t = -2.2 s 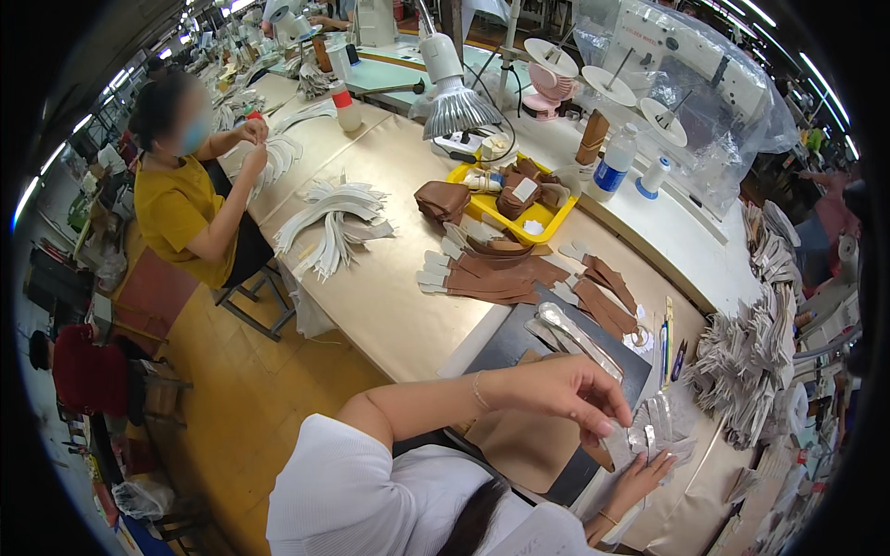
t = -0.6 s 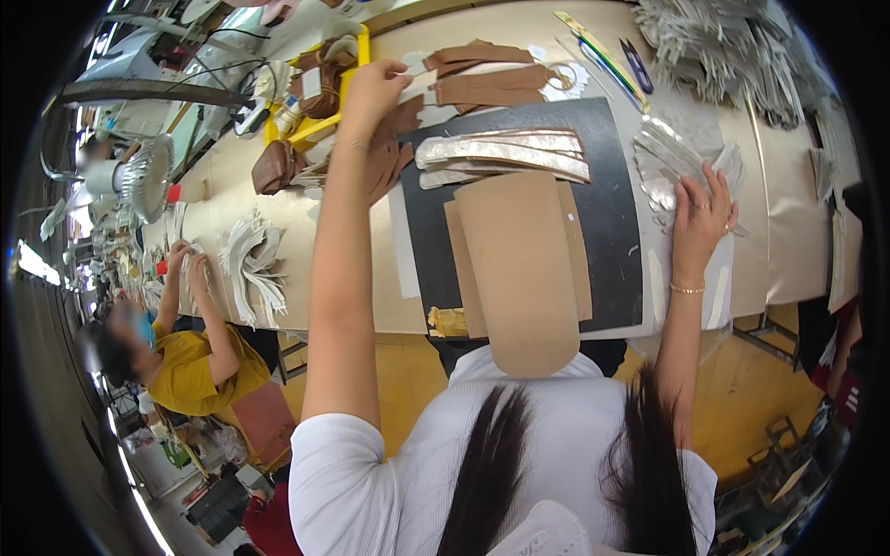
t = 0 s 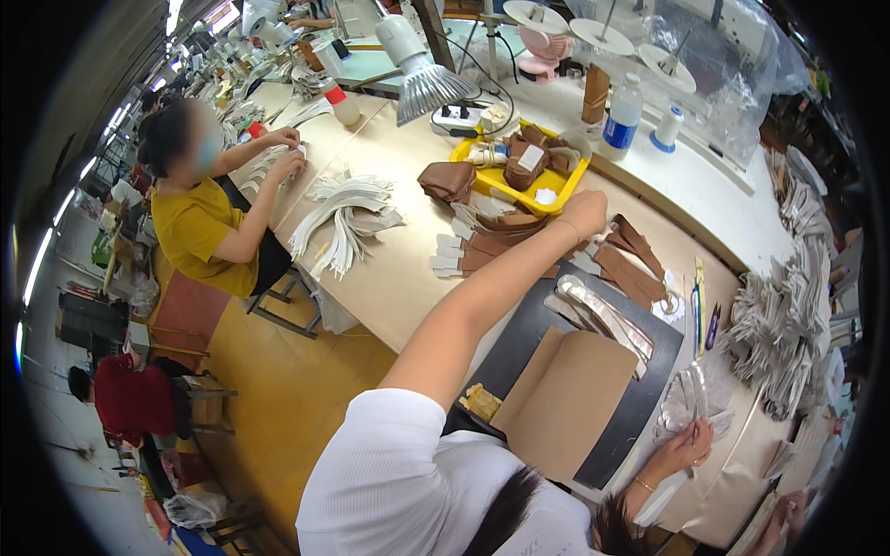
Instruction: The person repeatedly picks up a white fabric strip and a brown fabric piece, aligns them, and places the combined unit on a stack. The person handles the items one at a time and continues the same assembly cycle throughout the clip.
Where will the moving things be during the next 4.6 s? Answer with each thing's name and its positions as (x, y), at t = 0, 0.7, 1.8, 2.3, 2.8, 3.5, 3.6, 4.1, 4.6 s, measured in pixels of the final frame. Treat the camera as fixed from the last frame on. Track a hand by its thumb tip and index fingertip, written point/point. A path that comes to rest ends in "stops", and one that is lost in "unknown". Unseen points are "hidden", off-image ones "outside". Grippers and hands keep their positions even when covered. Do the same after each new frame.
brown fabric strip with grey tab: (591, 242) (739, 288) (602, 404) (604, 414) (580, 400) (581, 399) (580, 401) (596, 394) (596, 393)
silvery white fabric strip: (697, 399) (721, 430) (619, 409) (662, 420) (594, 395) stops
left hand: (603, 222)/(597, 216) (705, 276)/(709, 269) (570, 383)/(578, 375) (569, 381)/(582, 376) (567, 351)/(578, 373) (568, 366)/(577, 372) (568, 376)/(576, 371) (561, 380)/(569, 359) (560, 383)/(564, 357)
right hand: (691, 423)/(699, 420) (721, 441)/(727, 437) (623, 423)/(623, 420) (673, 403)/(674, 402) (608, 396)/(615, 402) (592, 388)/(601, 397) (591, 389)/(600, 397) (603, 401)/(607, 399) (605, 398)/(609, 397)

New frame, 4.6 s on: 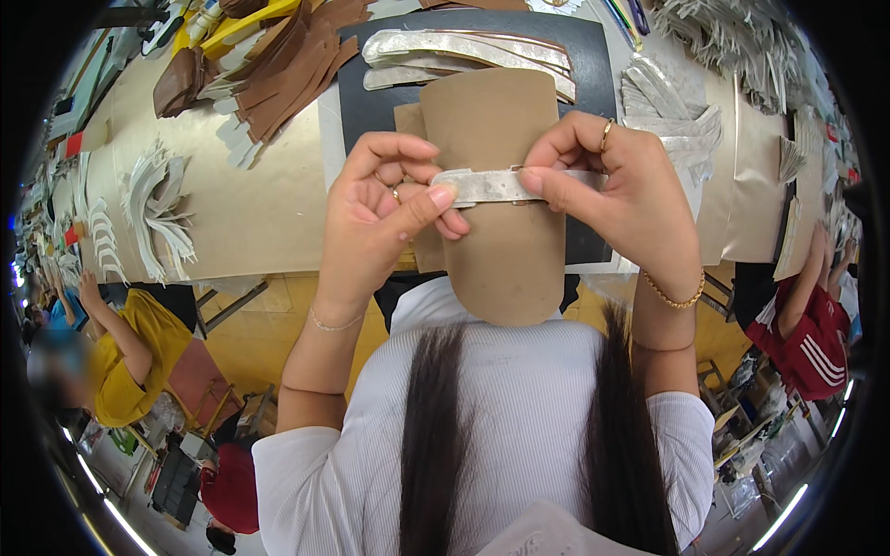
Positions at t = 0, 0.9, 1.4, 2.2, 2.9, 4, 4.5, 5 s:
brown fabric strip with grey tab: (515, 170) (518, 181) (491, 187) (475, 189) (470, 211) (473, 197) (531, 225) (485, 40)
silvery white fabric strip: (515, 185) (515, 196) (501, 198) (486, 200) (476, 195) (480, 183) (535, 232) (484, 50)
left hand: (447, 191)/(428, 147) (445, 196)/(416, 160) (405, 197)/(383, 157) (402, 191)/(381, 149) (400, 194)/(382, 155) (399, 189)/(371, 148) (426, 228)/(463, 210) (392, 45)/(397, 34)
right hand: (534, 174)/(541, 165) (528, 179)/(560, 161) (570, 187)/(574, 178) (558, 183)/(552, 172) (588, 205)/(574, 175) (564, 258)/(560, 156) (675, 163)/(672, 132) (684, 153)/(686, 142)

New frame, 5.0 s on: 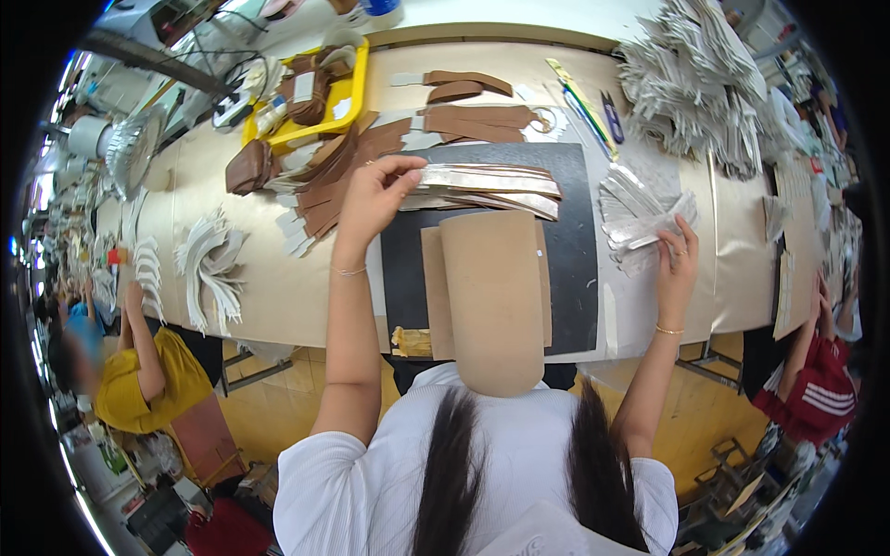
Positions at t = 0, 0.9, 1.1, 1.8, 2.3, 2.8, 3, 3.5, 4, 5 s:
brown fabric strip with grey tab: hidden (328, 187) (324, 162) (533, 304) (504, 326) (508, 306) (514, 304) (515, 304) (506, 305) (484, 312)
silvery white fabric strip: (665, 222) (749, 217) (751, 230) (522, 320) (505, 315) (508, 316) (513, 317) (509, 315) (508, 317) (492, 323)
left hand: (419, 176)/(423, 166) (281, 194)/(277, 196) (268, 182)/(264, 170) (456, 288)/(473, 292) (451, 284)/(475, 293) (466, 310)/(475, 294) (464, 312)/(472, 295) (463, 311)/(461, 292) (435, 306)/(429, 280) (429, 306)/(418, 275)
right hand: (661, 243)/(662, 233) (767, 238)/(768, 224) (766, 239)/(771, 228) (552, 319)/(563, 316) (509, 314)/(526, 314) (514, 321)/(524, 315) (520, 317)/(529, 311) (514, 313)/(531, 307) (545, 317)/(556, 311) (540, 301)/(539, 298)

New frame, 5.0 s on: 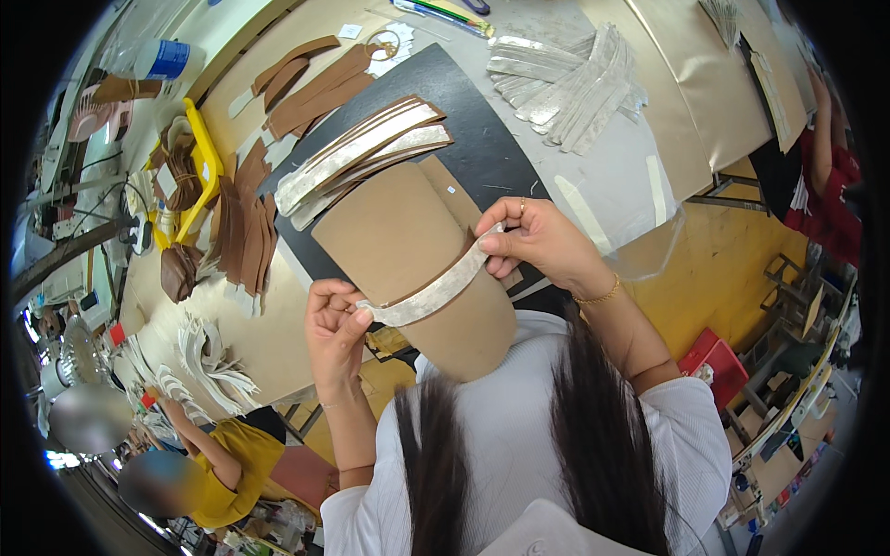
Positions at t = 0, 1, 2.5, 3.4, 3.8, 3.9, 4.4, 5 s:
brown fabric strip with grey tab: (428, 284) (428, 275) (416, 296) (441, 261) (442, 257) (440, 257) (419, 323) (414, 258)
silvery white fabric strip: (439, 293) (436, 288) (410, 287) (446, 272) (448, 274) (446, 272) (425, 308) (400, 293)
left hand: (366, 312)/(343, 285) (360, 315)/(337, 287) (354, 326)/(330, 298) (367, 314)/(339, 284) (357, 310)/(328, 280) (359, 314)/(332, 280) (440, 262)/(437, 232) (455, 190)/(447, 212)
right hand: (480, 242)/(481, 237) (464, 229)/(460, 238) (484, 386)/(455, 247) (513, 236)/(533, 133) (522, 256)/(608, 98) (521, 253)/(614, 97) (500, 269)/(582, 88) (499, 285)/(479, 294)

